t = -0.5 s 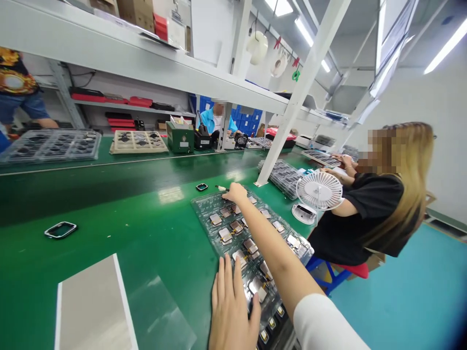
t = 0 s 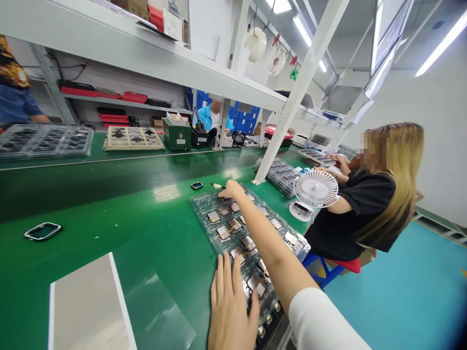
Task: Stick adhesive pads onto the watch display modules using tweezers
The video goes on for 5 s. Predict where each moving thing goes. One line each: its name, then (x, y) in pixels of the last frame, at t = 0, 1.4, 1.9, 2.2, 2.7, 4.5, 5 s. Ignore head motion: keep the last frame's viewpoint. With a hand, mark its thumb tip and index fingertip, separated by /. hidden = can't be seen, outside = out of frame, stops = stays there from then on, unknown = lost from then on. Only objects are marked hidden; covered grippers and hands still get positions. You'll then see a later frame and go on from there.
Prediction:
black tweezers with taped grip: (221, 187) (227, 194) (234, 193) (233, 198) (242, 206) (172, 344) outside
right hand: (219, 193)/(223, 190) (225, 197)/(226, 192) (227, 201)/(230, 197) (227, 205)/(229, 201) (233, 210)/(233, 203) outside outside

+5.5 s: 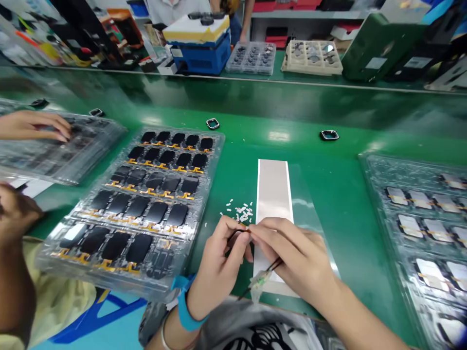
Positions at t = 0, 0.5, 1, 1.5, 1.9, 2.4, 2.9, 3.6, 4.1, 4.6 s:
black tweezers with taped grip: (269, 270) (267, 271) (264, 222) (282, 213) (279, 221) (271, 226) (371, 284) (366, 301) (425, 307) (363, 250)
watch display module with orange flex cable: (239, 235) (239, 242) (252, 256) (239, 238) (240, 236) (237, 237) (259, 295) (280, 317) (264, 253) (257, 245)
left hand: (246, 232)/(245, 237) (251, 238)/(251, 244) (255, 254)/(257, 257) (245, 234)/(242, 238) (241, 234)/(242, 234) (245, 232)/(242, 234) (260, 294)/(270, 292) (279, 319)/(292, 317) (270, 250)/(268, 247) (265, 237)/(259, 238)
right hand: (261, 238)/(251, 230) (262, 236)/(253, 239) (253, 223)/(245, 220) (247, 234)/(250, 241) (248, 229)/(251, 240) (245, 228)/(252, 238) (342, 271)/(328, 286) (325, 292)/(328, 298) (350, 271)/(349, 270) (334, 238)/(337, 241)

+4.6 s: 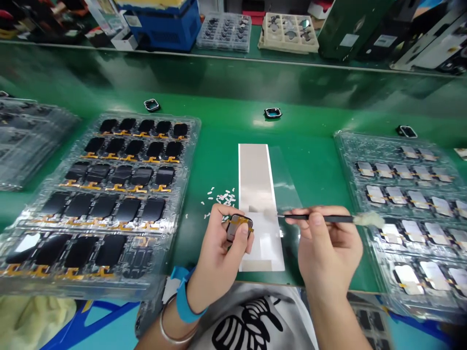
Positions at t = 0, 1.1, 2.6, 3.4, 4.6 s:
black tweezers with taped grip: (336, 219) (317, 235) (343, 243) (389, 266) (345, 256)
watch display module with orange flex cable: (239, 228) (242, 231) (292, 275) (271, 242) (263, 228)
left hand: (246, 219)/(241, 222) (239, 223)/(245, 225) (284, 274)/(291, 278) (280, 240)/(292, 233) (268, 231)/(275, 200)
right hand: (311, 212)/(314, 214) (282, 226)/(290, 229) (311, 247)/(314, 243) (327, 250)/(354, 256) (295, 239)/(317, 243)

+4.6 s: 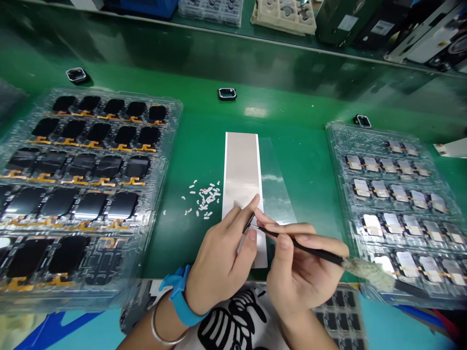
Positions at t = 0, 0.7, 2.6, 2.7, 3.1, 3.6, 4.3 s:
black tweezers with taped grip: (332, 258) (331, 257) hidden hidden hidden (287, 256) (240, 261)
watch display module with orange flex cable: (248, 225) (248, 223) hidden (365, 140) stops
watch display module with orange flex cable: (69, 255) (69, 255) (60, 262) (60, 256) (129, 242) (215, 224) (198, 223)
left hand: (253, 228)/(262, 195) (252, 228)/(261, 194) (76, 254)/(75, 239) (73, 252)/(71, 237) (26, 271)/(71, 213) (222, 233)/(216, 222) (215, 217)/(216, 220)

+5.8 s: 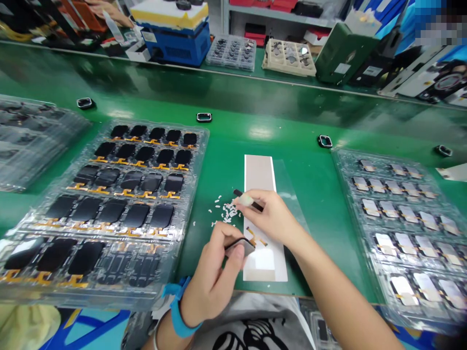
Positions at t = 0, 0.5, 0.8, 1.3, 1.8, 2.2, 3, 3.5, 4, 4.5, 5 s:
black tweezers with taped grip: (252, 203) (268, 202) (266, 206) (264, 219) (329, 230) (327, 280) (350, 266) (330, 255) (331, 257) (347, 257) (348, 259)
watch display module with orange flex cable: (240, 248) (229, 234) (228, 231) (226, 231) (249, 274) (262, 309) (256, 243) (258, 238) (258, 238) (250, 243) (285, 270)
left hand: (238, 241)/(241, 245) (227, 227)/(227, 230) (227, 225)/(226, 227) (228, 225)/(225, 227) (248, 269)/(257, 270) (256, 307)/(264, 309) (254, 229)/(255, 233) (255, 230)/(254, 227) (255, 230)/(254, 229) (263, 235)/(250, 233) (287, 273)/(294, 273)
right hand: (238, 208)/(233, 210) (235, 227)/(241, 232) (231, 223)/(236, 231) (232, 224)/(236, 232) (305, 226)/(289, 240) (293, 274)/(292, 272) (317, 252)/(326, 256) (299, 241)/(308, 248) (298, 241)/(306, 249) (321, 245)/(330, 249) (318, 263)/(320, 261)

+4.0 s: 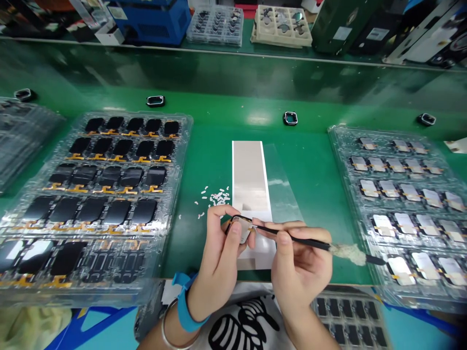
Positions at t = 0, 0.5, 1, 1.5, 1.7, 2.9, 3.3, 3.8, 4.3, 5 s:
black tweezers with taped grip: (317, 244) (336, 243) (340, 244) (338, 243) (338, 242) (382, 255) (362, 279) (347, 274) (344, 281) (342, 281)
watch display module with orange flex cable: (242, 228) (234, 234) (274, 259) (283, 273) (281, 271) (267, 252) (261, 239) (261, 233) stops
left hand: (237, 220)/(238, 219) (247, 224)/(234, 223) (275, 262)/(282, 261) (278, 273)/(290, 273) (278, 272)/(287, 272) (273, 252)/(282, 254) (267, 239)/(281, 212) (265, 237)/(277, 203) stops
right hand: (284, 229)/(291, 237) (308, 232)/(317, 235) (309, 249)/(311, 247) (306, 249)/(308, 246) (307, 247)/(310, 246) (338, 246)/(351, 249) (310, 251)/(325, 264) (299, 248)/(314, 257) (296, 253)/(318, 260) (295, 253)/(310, 260)

